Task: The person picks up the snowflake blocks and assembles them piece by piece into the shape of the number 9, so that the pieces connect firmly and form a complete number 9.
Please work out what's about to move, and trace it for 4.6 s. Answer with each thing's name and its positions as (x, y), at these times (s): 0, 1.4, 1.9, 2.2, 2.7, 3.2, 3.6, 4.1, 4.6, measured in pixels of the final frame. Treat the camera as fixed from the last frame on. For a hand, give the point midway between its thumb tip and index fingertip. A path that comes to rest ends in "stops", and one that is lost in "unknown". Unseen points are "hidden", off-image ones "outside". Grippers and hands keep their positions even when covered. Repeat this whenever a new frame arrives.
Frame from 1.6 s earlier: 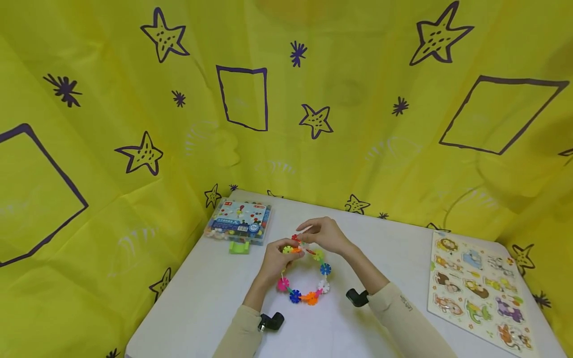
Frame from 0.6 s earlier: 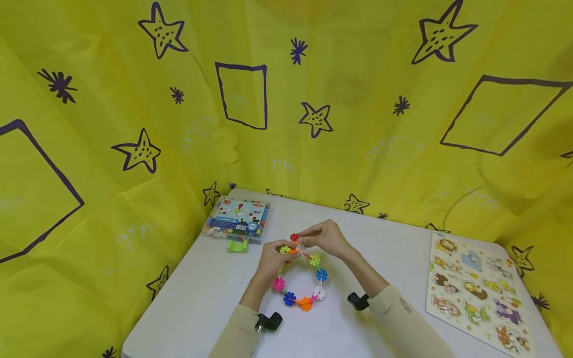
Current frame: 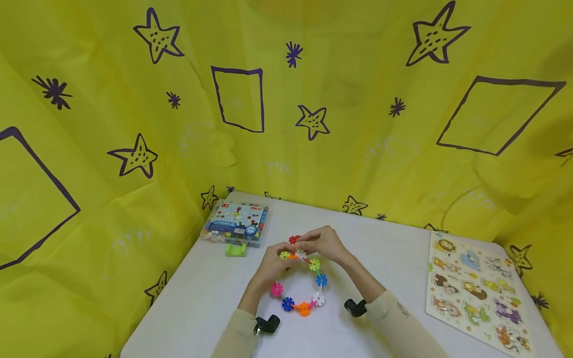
red snowflake block: hidden (300, 235) (293, 236) (294, 236) (293, 240) stops
left hand: (303, 258) (299, 247) (300, 248) (301, 248) (303, 251) (298, 249) (293, 243) stops
right hand: (301, 244) (307, 233) (301, 234) (300, 235) (297, 238) (295, 234) (302, 236) (304, 243) (304, 230)

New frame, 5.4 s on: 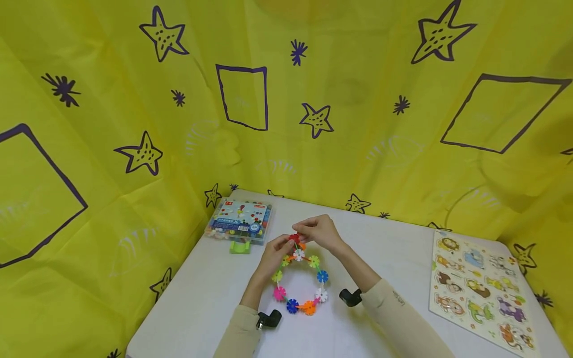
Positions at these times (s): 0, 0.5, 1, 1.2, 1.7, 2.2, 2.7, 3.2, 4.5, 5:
red snowflake block: (297, 234) (295, 233) (294, 232) (290, 232) (284, 236) (292, 233) (294, 234) (295, 234) hidden hidden
orange snowflake block: (303, 246) (303, 246) (303, 246) (303, 246) (301, 246) (299, 227) (298, 227) (299, 226) (286, 225) (287, 228)
left hand: (299, 241) (298, 241) (296, 243) (292, 242) (294, 234) (296, 234) (296, 234) (299, 235) (289, 230) (290, 233)
right hand: (299, 228) (298, 229) (301, 230) (304, 238) (307, 246) (306, 225) (305, 225) (306, 224) (301, 236) (303, 241)

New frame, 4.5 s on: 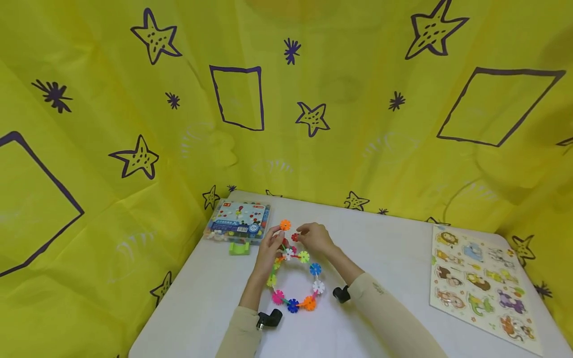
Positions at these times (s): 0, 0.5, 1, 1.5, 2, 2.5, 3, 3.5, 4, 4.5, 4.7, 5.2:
pink snowflake block: (294, 250) (294, 250) (294, 250) (294, 250) (294, 250) (294, 250) (294, 250) (299, 248) (304, 247) (310, 237) (311, 227) (308, 226)
right hand: (301, 235) (303, 240) (305, 229) (305, 229) (305, 229) (305, 231) (302, 232) (296, 251) (306, 251) (315, 239) (317, 228) (314, 225)

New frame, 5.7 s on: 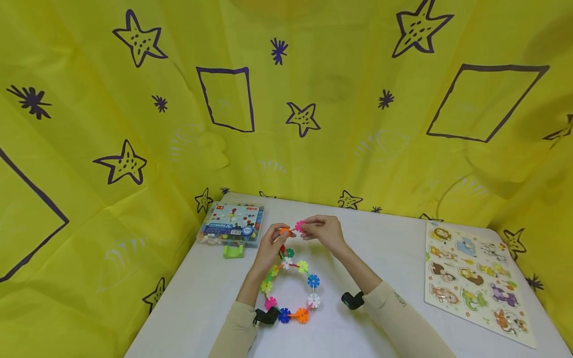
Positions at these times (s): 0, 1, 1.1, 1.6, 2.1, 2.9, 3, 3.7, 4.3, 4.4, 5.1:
multicolored snowflake block ring: (290, 290) (289, 290) (288, 290) (289, 290) (289, 291) (292, 293) (292, 293) (293, 296) (296, 300) (297, 300) (302, 301)
orange snowflake block: (284, 231) (276, 231) (276, 231) (276, 231) (277, 232) (279, 233) (279, 234) (280, 235) (283, 237) (284, 238) (298, 240)
red snowflake block: (292, 232) (284, 233) (284, 233) (285, 233) (286, 232) (287, 231) (287, 232) (288, 233) (290, 235) (291, 236) (305, 237)
pink snowflake block: (300, 226) (290, 228) (290, 228) (291, 226) (292, 228) (293, 230) (293, 230) (294, 232) (297, 233) (298, 234) (312, 234)
green snowflake block: (290, 253) (290, 253) (290, 253) (292, 252) (303, 230) (303, 232) (303, 232) (303, 233) (306, 235) (307, 235) (321, 235)
left hand: (292, 230) (285, 230) (285, 230) (287, 230) (288, 232) (292, 230) (292, 231) (293, 231) (296, 233) (297, 233) (298, 250)
right hand: (306, 225) (299, 237) (297, 245) (297, 252) (308, 232) (306, 234) (307, 235) (310, 236) (312, 238) (312, 238) (324, 239)

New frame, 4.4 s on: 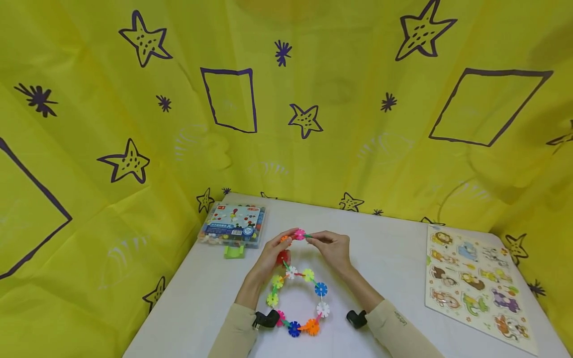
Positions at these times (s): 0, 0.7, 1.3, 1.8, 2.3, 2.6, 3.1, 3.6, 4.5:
multicolored snowflake block ring: (297, 301) (302, 303) (307, 305) (303, 294) (306, 279) (307, 271) (307, 251) (311, 239) (325, 241)
red snowflake block: (283, 258) (293, 253) (302, 256) (311, 249) (327, 246) (332, 242) (341, 236) (350, 239) (351, 264)
red snowflake block: hidden hidden (306, 248) (316, 243) (334, 243) (340, 239) (350, 237) (358, 242) (355, 274)
orange snowflake block: (285, 239) (299, 241) (309, 241) (322, 238) (340, 239) (347, 236) (357, 236) (365, 246) (358, 284)
red snowflake block: (292, 237) (306, 238) (316, 238) (330, 238) (347, 239) (354, 239) (364, 242) (368, 253) (357, 292)
pink snowflake block: (299, 235) (313, 235) (324, 235) (338, 238) (355, 240) (361, 242) (368, 247) (367, 261) (355, 300)
green snowflake block: (308, 237) (322, 237) (332, 238) (345, 240) (360, 241) (362, 248) (366, 258) (369, 269) (348, 307)
left hand: (298, 235) (299, 252) (295, 293) (294, 273) (291, 264) (291, 258) (294, 238) (303, 223) (318, 220)
right hand: (313, 239) (325, 241) (337, 241) (349, 245) (363, 245) (367, 241) (376, 245) (376, 254) (360, 272)

